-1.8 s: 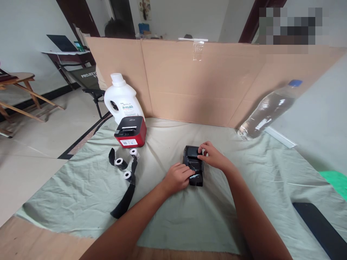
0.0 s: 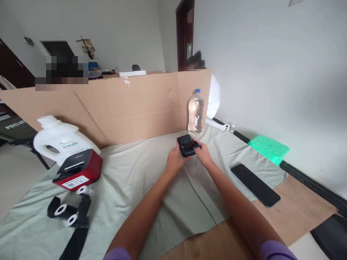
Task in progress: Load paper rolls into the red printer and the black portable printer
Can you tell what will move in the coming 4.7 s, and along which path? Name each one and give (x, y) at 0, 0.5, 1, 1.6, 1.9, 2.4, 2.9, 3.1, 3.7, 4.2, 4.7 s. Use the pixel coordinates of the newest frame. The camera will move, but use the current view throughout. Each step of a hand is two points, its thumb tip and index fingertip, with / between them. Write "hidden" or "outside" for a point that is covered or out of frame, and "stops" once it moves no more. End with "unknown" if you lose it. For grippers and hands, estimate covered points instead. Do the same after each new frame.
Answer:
black portable printer: (187, 145) (206, 142) stops
red printer with black lid: (79, 170) (79, 170) (79, 170) (79, 168) (79, 167) (145, 163) (156, 171) (155, 172) (154, 173) stops
left hand: (190, 157)/(178, 142) (210, 153)/(197, 139) (184, 158)/(178, 146) (59, 170)/(64, 167) (62, 172)/(68, 165) (132, 182)/(121, 161) (146, 189)/(137, 171) (146, 189)/(136, 172) (144, 192)/(133, 175) (141, 194)/(132, 176) (140, 190)/(132, 174)
right hand: (191, 146)/(189, 139) (209, 142)/(207, 143) unknown

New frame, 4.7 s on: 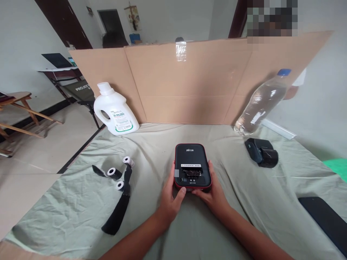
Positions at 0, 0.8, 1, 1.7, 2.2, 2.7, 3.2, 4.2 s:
left hand: (184, 185)/(174, 163) (182, 183)/(178, 173) (182, 182)/(177, 174) (183, 181)/(177, 175) (183, 183)/(178, 174) (183, 182)/(178, 175) (181, 184)/(178, 173) (173, 183)/(180, 178)
right hand: (192, 190)/(210, 161) (192, 189)/(207, 161) (192, 188)/(207, 161) (193, 189)/(206, 161) (193, 189)/(206, 160) (192, 189)/(206, 161) (193, 189)/(209, 160) (201, 184)/(205, 161)

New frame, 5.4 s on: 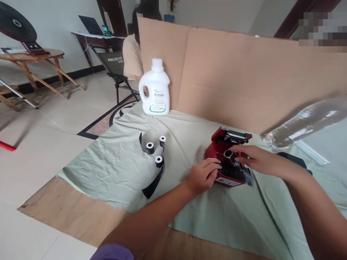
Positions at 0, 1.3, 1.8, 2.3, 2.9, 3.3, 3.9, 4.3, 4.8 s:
thick black paper roll: (150, 147) (149, 143) (199, 151) (242, 156) (232, 163) (228, 160) (231, 161) (232, 159) hidden
nearly empty black roll with hollow core: (230, 155) (164, 128) stops
left hand: (216, 170)/(223, 169) (216, 172)/(219, 156) (210, 165)/(214, 165) (211, 165)/(217, 160) (221, 178)/(227, 170) (223, 184)/(232, 176) (226, 181)/(234, 177) (228, 180)/(237, 180) (226, 177)/(228, 164)
right hand: (234, 156)/(226, 155) (148, 145)/(144, 140) (202, 151)/(199, 141) (250, 154)/(245, 154) (237, 161)/(233, 162) (235, 159)/(225, 158) (233, 155)/(230, 157) (254, 134)/(249, 137) (246, 165)/(248, 152)

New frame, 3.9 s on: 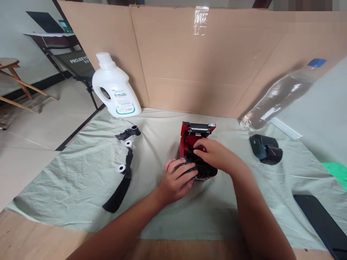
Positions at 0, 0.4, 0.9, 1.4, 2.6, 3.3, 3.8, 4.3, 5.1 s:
red printer with black lid: (197, 152) (197, 152) (197, 155) (198, 156) (197, 157) (174, 134) (124, 123) stops
black paper roll with white end: (130, 144) (130, 144) (130, 144) (130, 144) (130, 144) (130, 144) (130, 144) (130, 144) (94, 148)
nearly empty black roll with hollow core: (132, 131) (132, 131) (132, 131) (132, 131) (93, 174) (82, 182) stops
left hand: (190, 178)/(197, 173) (191, 178)/(199, 176) (189, 175)/(189, 162) (192, 175)/(188, 156) (104, 165)/(101, 156) (158, 140)/(163, 133) (109, 123)/(113, 127) (109, 125)/(110, 131) (102, 147)/(102, 141)
right hand: (198, 150)/(195, 151) (214, 124)/(211, 127) (212, 157)/(214, 143) (211, 157)/(212, 142) (215, 159)/(211, 147) (176, 154)/(185, 128) (126, 134)/(135, 113) unknown

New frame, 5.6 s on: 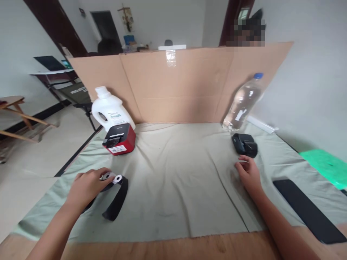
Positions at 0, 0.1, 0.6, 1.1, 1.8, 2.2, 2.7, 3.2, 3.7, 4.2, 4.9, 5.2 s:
black paper roll with white end: (107, 178) (107, 175) (106, 177) (79, 176) (110, 170) (68, 174) (70, 187) stops
left hand: (114, 174)/(110, 175) (114, 173)/(109, 174) (112, 176)/(113, 170) (85, 174)/(84, 167) (112, 172)/(116, 169) (72, 175)/(79, 169) (71, 191)/(81, 177) (87, 180)/(80, 169) (89, 183)/(88, 175) (99, 183)/(92, 170) (155, 188)/(163, 180) (192, 208)/(199, 191)
right hand: (237, 162)/(240, 158) (237, 162)/(240, 157) (236, 163)/(240, 158) (234, 165)/(239, 159) (233, 165)/(238, 160) (233, 166)/(237, 160) (232, 166)/(237, 161) (233, 167)/(237, 161) (233, 167)/(237, 161) (233, 166)/(237, 161) (246, 152)/(255, 147) (236, 147)/(251, 137)

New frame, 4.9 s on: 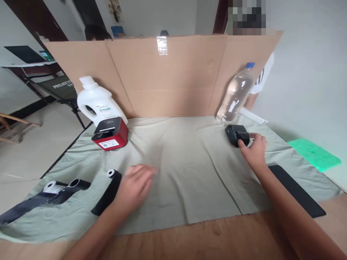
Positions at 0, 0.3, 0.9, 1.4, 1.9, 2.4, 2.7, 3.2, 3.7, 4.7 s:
black portable printer: (237, 135) (235, 136) (174, 145) (177, 149) (178, 149) (178, 148) (178, 148) (177, 148) (178, 145) (178, 145)
small black paper roll with curled tail: hidden hidden hidden hidden hidden hidden hidden hidden (178, 144) (126, 138)
left hand: (149, 180)/(157, 172) (188, 197)/(195, 181) (189, 202)/(193, 184) (168, 148)/(169, 144) (168, 147)/(169, 146) (169, 147)/(169, 146) (168, 147)/(165, 147) (172, 145)/(170, 140) (170, 132)/(171, 130) (125, 143)/(124, 142)
right hand: (238, 141)/(247, 135) (229, 137)/(242, 128) (166, 151)/(178, 131) (187, 140)/(186, 136) stops

